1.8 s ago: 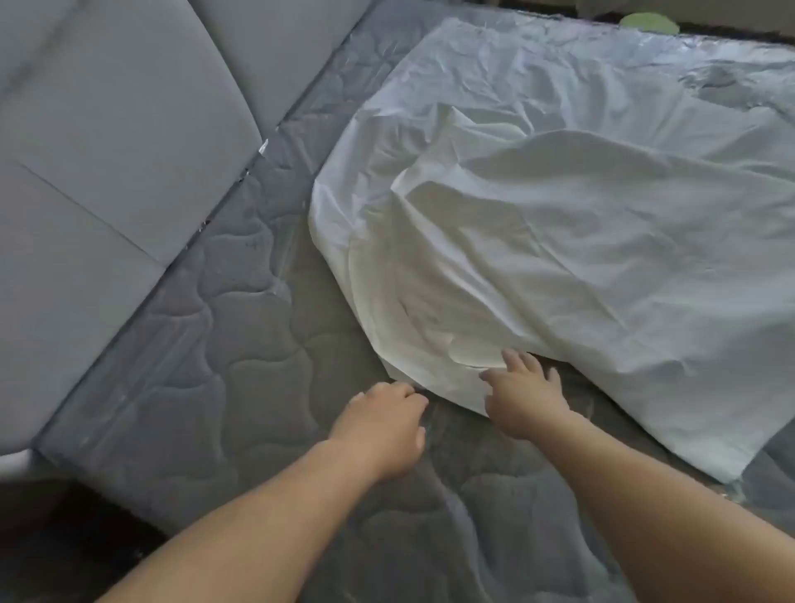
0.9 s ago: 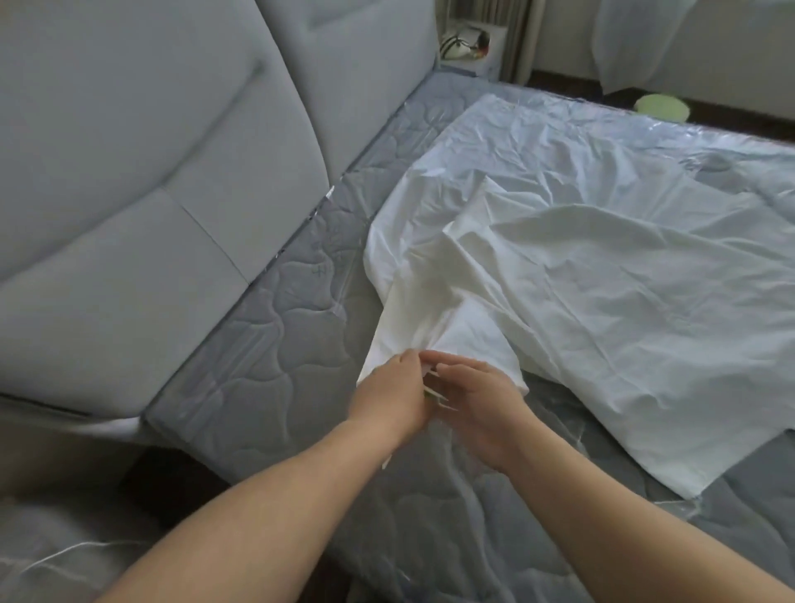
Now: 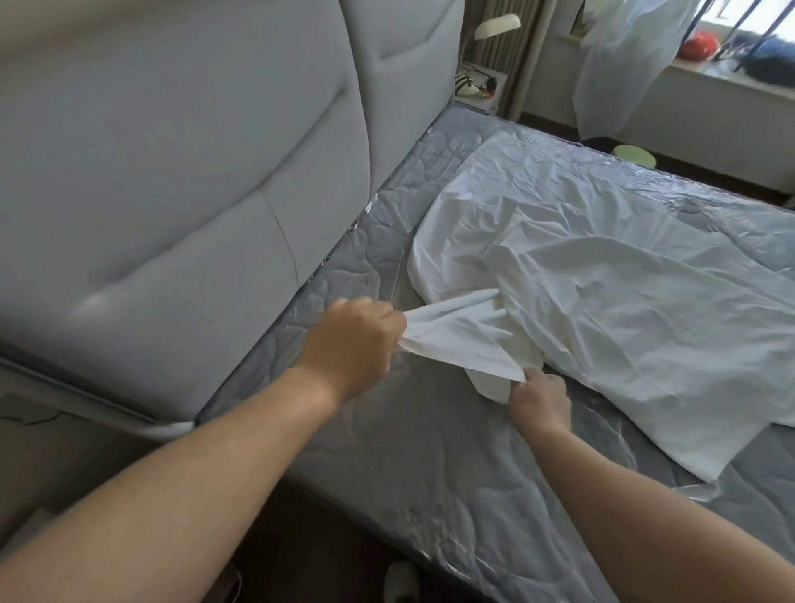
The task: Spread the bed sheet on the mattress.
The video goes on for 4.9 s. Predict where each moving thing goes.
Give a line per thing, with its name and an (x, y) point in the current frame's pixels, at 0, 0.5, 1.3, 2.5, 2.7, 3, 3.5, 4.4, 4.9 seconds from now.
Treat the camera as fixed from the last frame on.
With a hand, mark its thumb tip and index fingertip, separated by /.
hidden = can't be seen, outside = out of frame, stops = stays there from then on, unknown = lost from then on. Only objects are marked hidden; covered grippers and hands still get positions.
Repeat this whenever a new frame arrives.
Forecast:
white bed sheet: (602, 280) (627, 290) outside (643, 326) (694, 319) (772, 328) outside outside (660, 283)
left hand: (373, 336)/(379, 345) (340, 330)/(351, 326) outside (590, 593)/(556, 585) (546, 449)/(517, 463) (609, 327)/(554, 358) (485, 167)/(438, 205) (511, 482)/(491, 530) (425, 366)/(439, 363)
right hand: (528, 388)/(514, 386) (406, 398)/(403, 417) (734, 439)/(684, 453) (529, 422)/(544, 440) (598, 360)/(588, 361) (710, 382)/(685, 354) (706, 409)/(704, 402) (766, 385)/(702, 356) (536, 230)/(517, 219)

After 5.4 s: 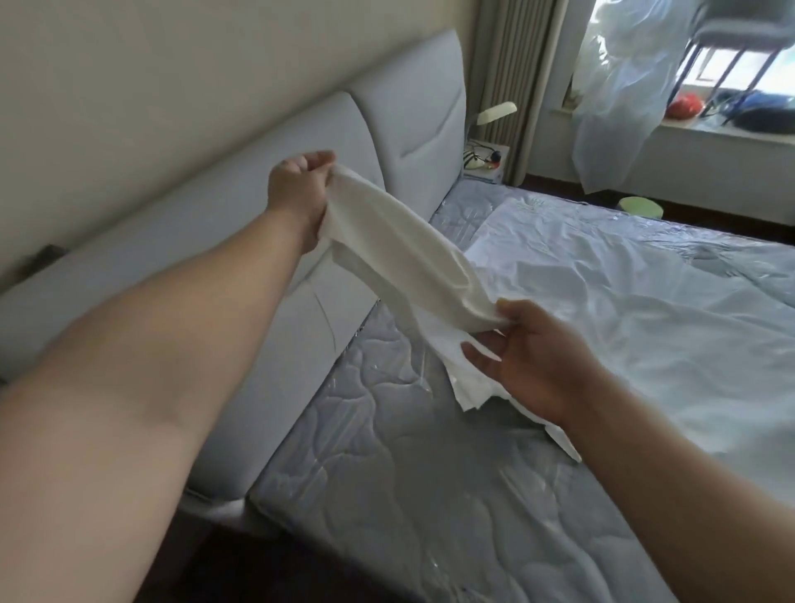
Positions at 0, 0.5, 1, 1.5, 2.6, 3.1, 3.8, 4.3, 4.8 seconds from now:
white bed sheet: (609, 311) (461, 364) (484, 411) (484, 444) (525, 545) (559, 586) outside outside (448, 542)
left hand: (334, 172)/(336, 160) (253, 441)/(248, 430) (388, 546)/(386, 530) (446, 503)/(439, 507) outside outside outside outside (283, 568)/(283, 561)
right hand: (491, 309)/(481, 298) (329, 517)/(325, 535) (473, 546)/(471, 557) (484, 498)/(474, 489) outside/(492, 583) outside outside outside (351, 586)/(357, 558)

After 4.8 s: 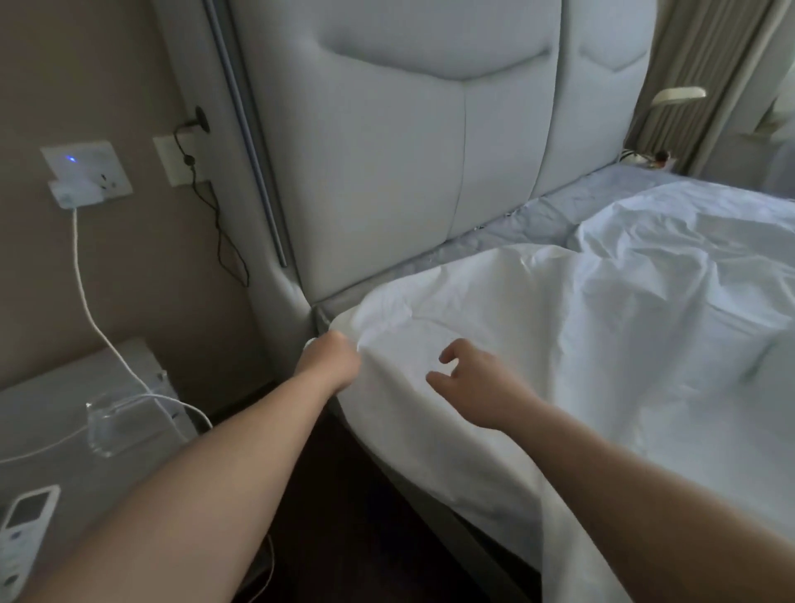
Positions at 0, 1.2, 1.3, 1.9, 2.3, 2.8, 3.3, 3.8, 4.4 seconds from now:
white bed sheet: (621, 323) (684, 364) (684, 364) outside outside outside outside outside outside
left hand: (339, 350)/(339, 355) (490, 380)/(477, 380) (530, 416)/(512, 420) (677, 549)/(650, 544) (634, 534)/(608, 556) outside outside outside outside
right hand: (431, 371)/(444, 357) (512, 422)/(498, 420) (606, 438)/(593, 431) outside outside outside outside outside outside

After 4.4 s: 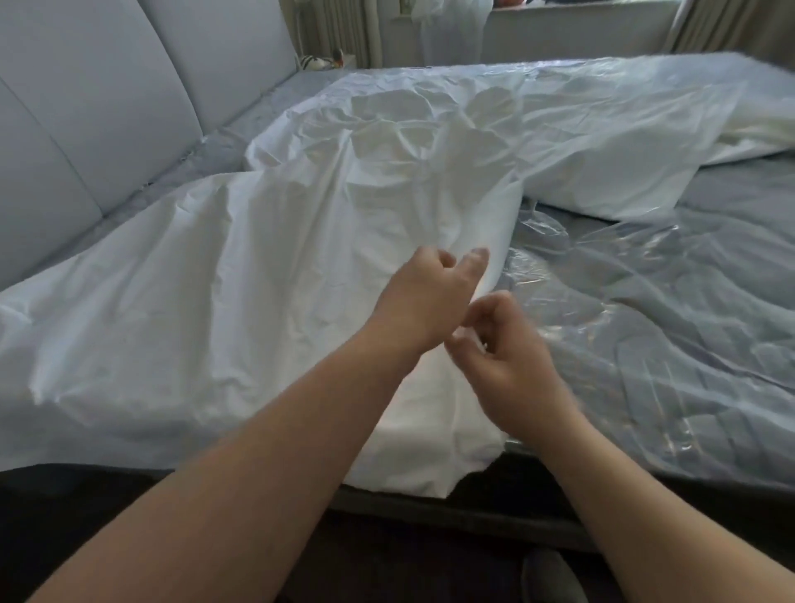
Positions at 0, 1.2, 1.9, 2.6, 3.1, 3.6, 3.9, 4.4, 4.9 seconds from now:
white bed sheet: (391, 211) (442, 199) (699, 196) (699, 196) (718, 179) outside outside outside (722, 272)
left hand: (484, 249)/(466, 278) (529, 331)/(514, 345) (765, 357)/(780, 347) outside/(768, 330) outside outside outside outside (609, 507)/(547, 477)
right hand: (448, 338)/(461, 329) (520, 247)/(481, 253) outside outside outside outside outside outside outside

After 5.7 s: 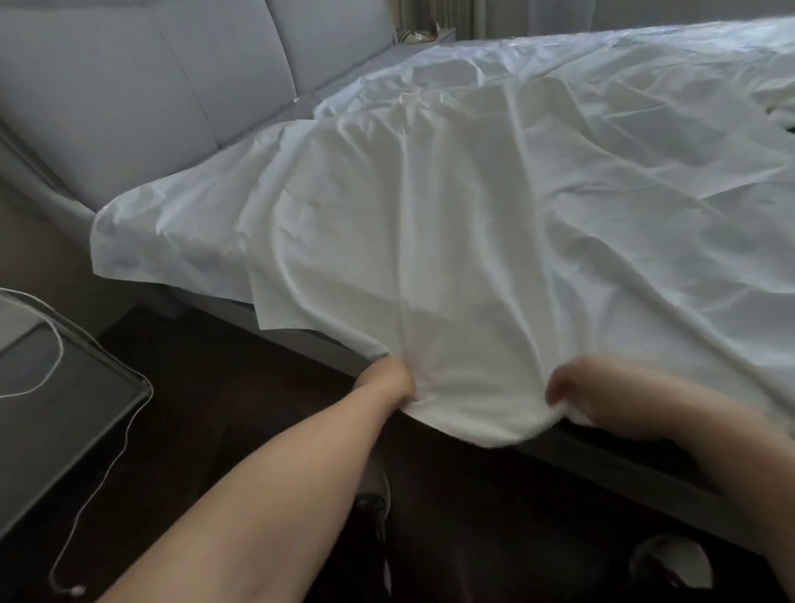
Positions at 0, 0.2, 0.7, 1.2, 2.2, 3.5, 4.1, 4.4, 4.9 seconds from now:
white bed sheet: (497, 205) (507, 215) (551, 207) (551, 207) (768, 166) outside outside outside outside
left hand: (405, 380)/(398, 377) (402, 396)/(370, 396) (488, 386)/(508, 332) outside outside outside outside outside outside
right hand: (569, 404)/(545, 402) (579, 454)/(558, 463) (632, 371)/(626, 355) outside outside unknown

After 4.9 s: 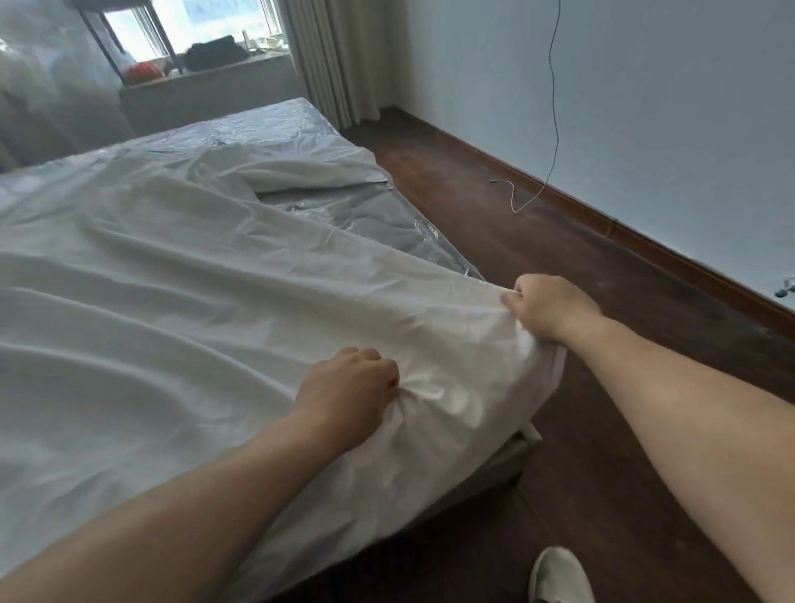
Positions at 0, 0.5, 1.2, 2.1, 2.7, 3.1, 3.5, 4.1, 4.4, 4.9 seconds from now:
white bed sheet: (217, 311) (157, 340) (100, 384) outside outside outside outside outside outside outside
left hand: (394, 380)/(391, 383) (349, 448)/(338, 408) (290, 528)/(288, 530) outside outside outside outside outside outside (222, 519)/(208, 447)
right hand: (505, 289)/(523, 307) (474, 304)/(505, 289) (397, 385)/(390, 364) outside outside outside/(18, 547) outside/(17, 546) (14, 545)/(28, 550) (196, 442)/(236, 393) (332, 367)/(343, 372)

